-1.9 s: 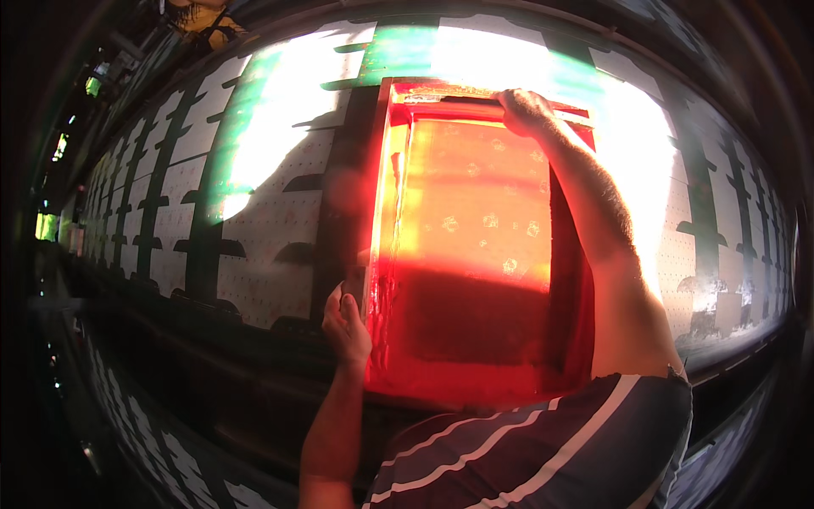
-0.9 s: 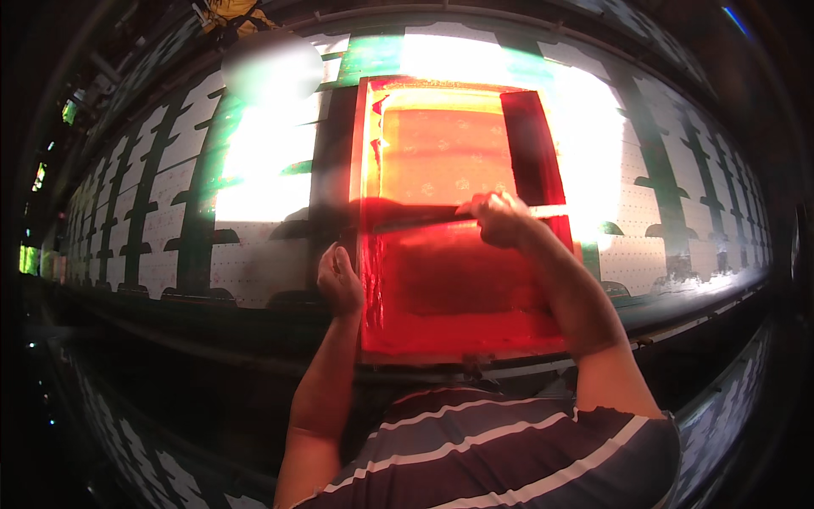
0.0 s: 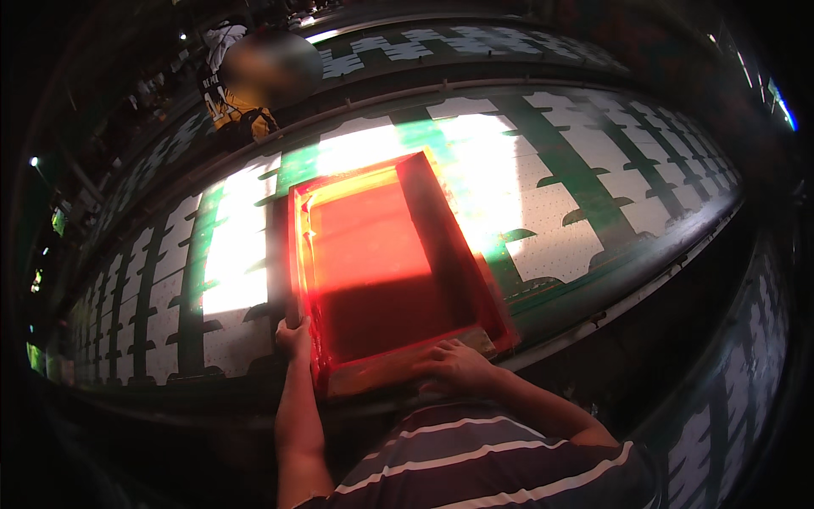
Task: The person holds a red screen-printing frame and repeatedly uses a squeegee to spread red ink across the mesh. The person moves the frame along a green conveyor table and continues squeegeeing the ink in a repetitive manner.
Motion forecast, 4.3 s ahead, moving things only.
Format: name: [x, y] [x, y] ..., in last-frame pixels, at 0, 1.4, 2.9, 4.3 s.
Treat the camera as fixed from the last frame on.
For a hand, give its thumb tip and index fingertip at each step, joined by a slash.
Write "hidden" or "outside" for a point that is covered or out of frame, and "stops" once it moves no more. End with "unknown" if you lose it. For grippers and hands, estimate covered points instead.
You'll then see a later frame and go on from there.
red screen-printing frame: [382, 265] [398, 242] [526, 219] [531, 220]
wooden squeegee: [410, 363] [425, 354] [571, 307] [572, 285]
left hand: [306, 317]/[294, 316] [306, 308]/[300, 309] [469, 273]/[458, 277] [470, 257]/[452, 257]
right hand: [425, 392]/[417, 370] [498, 277]/[498, 264] [609, 245]/[607, 236] [572, 293]/[562, 281]

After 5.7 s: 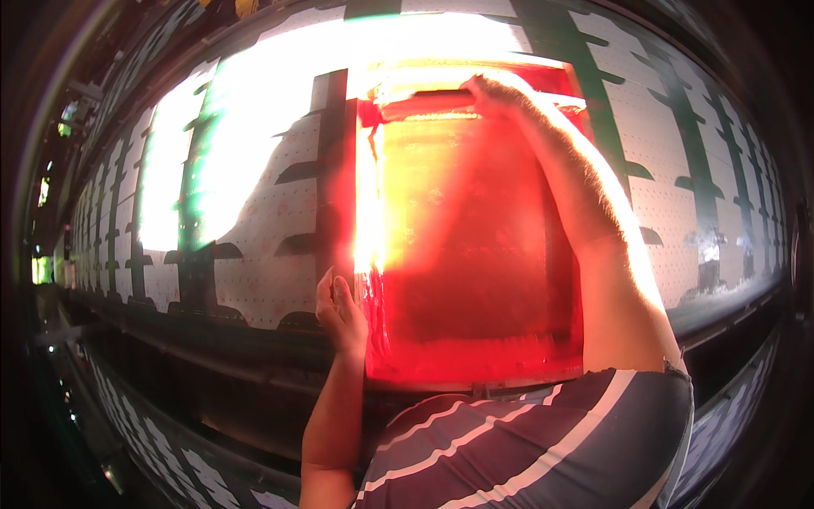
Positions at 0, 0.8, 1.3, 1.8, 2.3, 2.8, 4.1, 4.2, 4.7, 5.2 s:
red screen-printing frame: [468, 216] [474, 226] [479, 209] [488, 222] [488, 217] [543, 208] [668, 222] [666, 221] [655, 220] [673, 231]
wooden squeegee: [483, 102] [494, 341] [488, 361] [476, 348] [481, 360] [523, 351] [653, 334] [651, 333] [669, 331] [676, 323]
left hand: [339, 276]/[333, 267] [364, 256]/[339, 240] [358, 251]/[342, 247] [344, 256]/[333, 254] [345, 267]/[339, 267] [372, 257]/[365, 250] [591, 266]/[577, 261] [590, 265]/[574, 260] [593, 257]/[570, 251] [614, 251]/[585, 234]
right hand: [479, 101]/[464, 89] [489, 353]/[475, 336] [475, 395]/[473, 365] [585, 314]/[602, 288] [583, 310]/[589, 291] [631, 296]/[634, 281] [704, 285]/[703, 277] [701, 288]/[702, 277] [680, 343]/[674, 331] [681, 330]/[673, 317]

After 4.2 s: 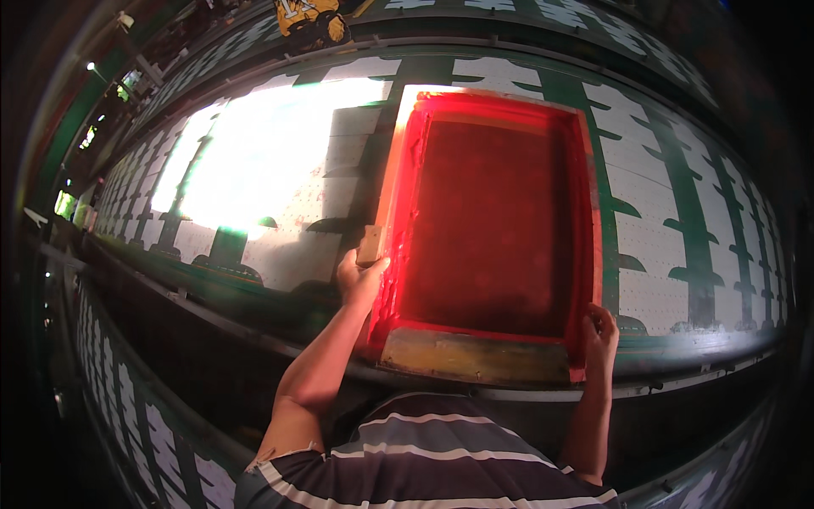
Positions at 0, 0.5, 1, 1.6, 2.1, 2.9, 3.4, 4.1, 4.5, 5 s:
red screen-printing frame: [493, 223] [489, 227] [479, 224] [475, 215] [484, 220] [480, 227] [482, 227] [489, 239] [487, 242] [473, 227]
wooden squeegee: [476, 356] [479, 348] [485, 337] [483, 300] [500, 156] [500, 143] [495, 279] [479, 357] [460, 333] [437, 322]
left hand: [386, 259]/[372, 253] [393, 254]/[373, 246] [393, 240]/[378, 229] [385, 246]/[374, 234] [371, 252]/[364, 240] [369, 253]/[360, 245] [376, 243]/[368, 234] [383, 235]/[366, 221] [370, 227]/[353, 217] [359, 222]/[353, 225]
right hand: [584, 319]/[590, 307] [504, 372]/[487, 350] [494, 348]/[481, 328] [494, 312]/[477, 288] [505, 159]/[488, 144] [505, 148]/[489, 143] [494, 282]/[482, 271] [477, 386]/[488, 354] [572, 400]/[586, 386] [593, 412]/[607, 402]

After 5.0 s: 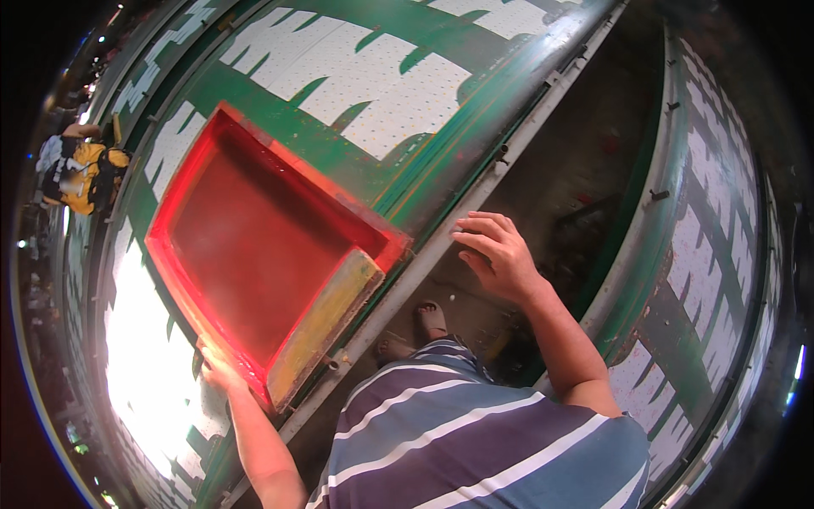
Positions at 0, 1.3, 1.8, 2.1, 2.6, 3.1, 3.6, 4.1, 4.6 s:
red screen-printing frame: [261, 248] [278, 164] [364, 94] [370, 83] [371, 95] [367, 85] [373, 90] [366, 85] [358, 90]
wooden squeegee: [324, 324] [366, 245] [465, 161] [474, 152] [471, 143] [467, 126] [464, 132] [346, 70] [294, 44]
left hand: [205, 346]/[211, 348] [236, 290]/[228, 292] [319, 201]/[305, 208] [332, 187]/[319, 197] [338, 189]/[326, 207] [320, 183]/[305, 187] [319, 184]/[308, 186] [316, 189]/[308, 194] [322, 197]/[316, 206]
right hand: [465, 255]/[458, 236] [399, 124]/[400, 109] [489, 74]/[485, 69] [501, 70]/[494, 65] [506, 138]/[476, 133] [481, 121]/[455, 126] [480, 135]/[451, 130] [353, 68]/[333, 73] [301, 41]/[286, 49]

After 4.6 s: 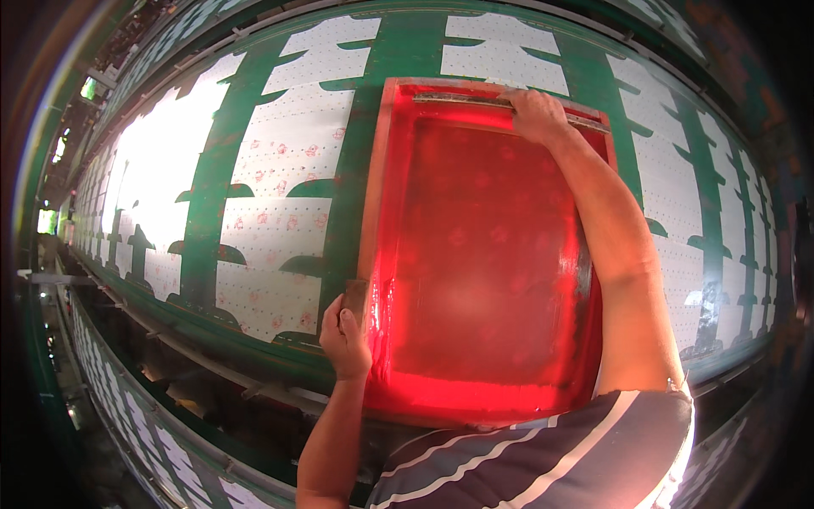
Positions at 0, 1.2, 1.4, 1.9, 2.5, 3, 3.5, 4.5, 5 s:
red screen-printing frame: [490, 244] [495, 273] [495, 268] [490, 253] [502, 265] [510, 270] [591, 264] [671, 276] [658, 277]
wooden squeegee: [513, 104] [496, 368] [490, 389] [481, 413] [471, 392] [477, 401] [550, 397] [642, 386] [650, 388]
left hand: [346, 310]/[342, 297] [373, 292]/[346, 271] [382, 289]/[350, 267] [366, 283]/[347, 278] [356, 286]/[340, 280] [356, 291]/[347, 287] [430, 289]/[415, 277] [597, 317]/[580, 310] [592, 310]/[573, 309]
right hand: [520, 113]/[502, 98] [498, 373]/[483, 360] [488, 399]/[478, 379] [508, 429]/[515, 408] [580, 363]/[594, 337] [590, 364]/[599, 345] [650, 348]/[656, 333] [701, 339]/[703, 328] [663, 405]/[670, 386]

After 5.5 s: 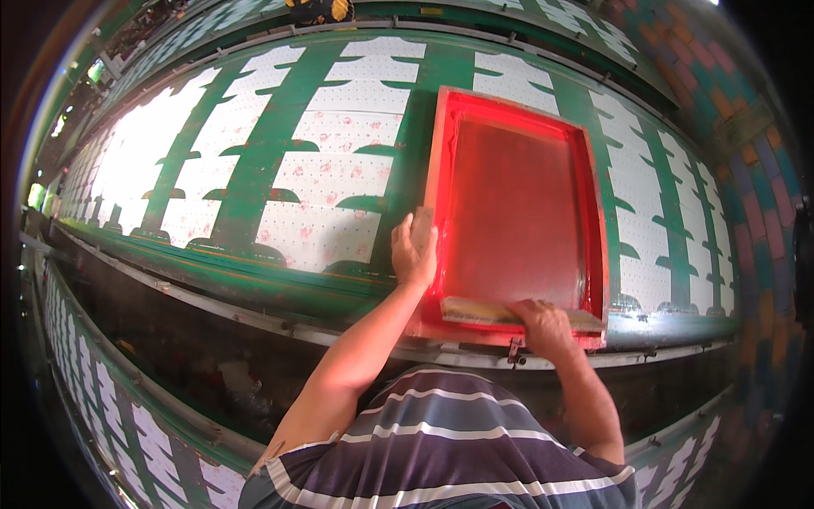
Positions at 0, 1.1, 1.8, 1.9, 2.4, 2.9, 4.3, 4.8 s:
wooden squeegee: [521, 316] [525, 208] [526, 120] [525, 119] [525, 160] [525, 286] [499, 334] [508, 332]
left hand: [434, 229]/[409, 215] [412, 231]/[406, 219] [412, 243]/[398, 227] [411, 243]/[397, 228] [412, 235]/[400, 223] [419, 227]/[404, 214] [389, 226]/[374, 241] [397, 225]/[384, 236]
right hand: [529, 322]/[513, 305] [525, 214]/[511, 196] [523, 123]/[514, 116] [524, 123]/[514, 116] [525, 161]/[512, 155] [522, 288]/[511, 278] [585, 319]/[592, 299] [590, 308]/[592, 295]

